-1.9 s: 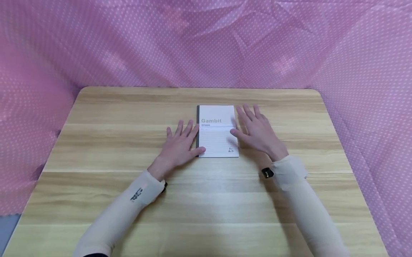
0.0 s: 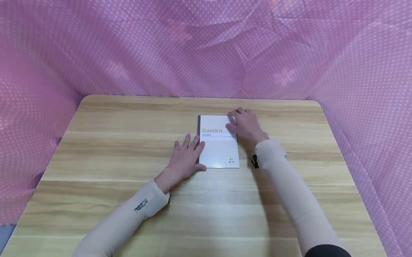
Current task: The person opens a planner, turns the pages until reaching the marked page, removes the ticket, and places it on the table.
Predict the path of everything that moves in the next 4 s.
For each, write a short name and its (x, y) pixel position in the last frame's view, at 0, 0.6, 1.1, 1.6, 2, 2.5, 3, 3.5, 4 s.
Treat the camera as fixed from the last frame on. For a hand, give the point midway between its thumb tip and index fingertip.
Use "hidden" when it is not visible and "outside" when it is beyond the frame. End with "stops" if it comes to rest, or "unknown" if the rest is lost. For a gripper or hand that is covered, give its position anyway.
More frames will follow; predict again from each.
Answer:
right hand: (224, 120) (226, 119) (228, 114) (228, 112) (228, 111) (228, 111) (225, 106) (220, 102) (214, 99)

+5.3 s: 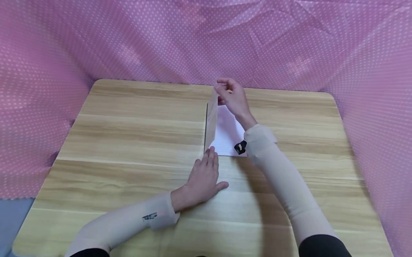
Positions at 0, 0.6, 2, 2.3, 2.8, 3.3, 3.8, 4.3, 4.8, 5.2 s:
white Gambit notebook: (221, 130) (213, 129) (205, 128) stops
left hand: (220, 168) (219, 165) (196, 141) (192, 143) (192, 149) stops
right hand: (213, 84) (205, 94) (234, 108) (234, 108) (235, 108) (238, 108) (238, 107) (236, 105) (236, 103) (234, 101)

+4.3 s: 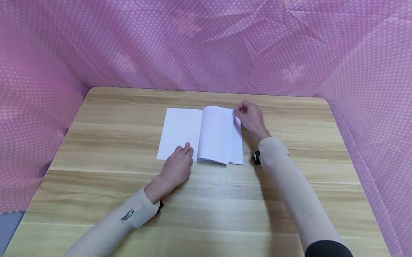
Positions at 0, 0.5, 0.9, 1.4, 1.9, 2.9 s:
right hand: (233, 111) (232, 109) (230, 107) (227, 105) (224, 104) (212, 105)

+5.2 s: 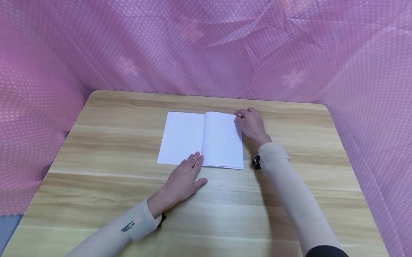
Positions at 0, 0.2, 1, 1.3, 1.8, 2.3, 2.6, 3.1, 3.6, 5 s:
right hand: (233, 116) (232, 118) (233, 116) (233, 115) (234, 116) (231, 117) (232, 115) (231, 114) (226, 111) (213, 112)

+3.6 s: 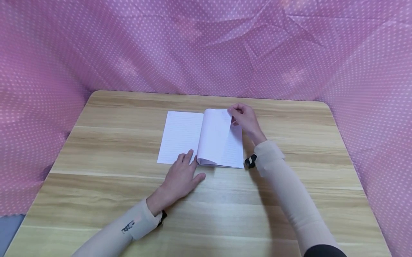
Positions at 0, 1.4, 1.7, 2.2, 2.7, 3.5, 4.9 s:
left hand: (198, 165) (198, 175) (212, 172) (203, 168) stops
right hand: (226, 110) (212, 111) (210, 113) (212, 114) (220, 114) (233, 117) (232, 110)

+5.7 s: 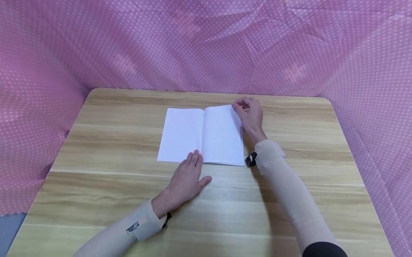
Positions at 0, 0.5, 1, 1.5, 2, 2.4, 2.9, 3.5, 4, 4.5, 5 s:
right hand: (231, 105) (228, 104) (224, 100) (220, 96) (222, 95) (223, 95) (221, 94) (213, 106) (211, 112) stops

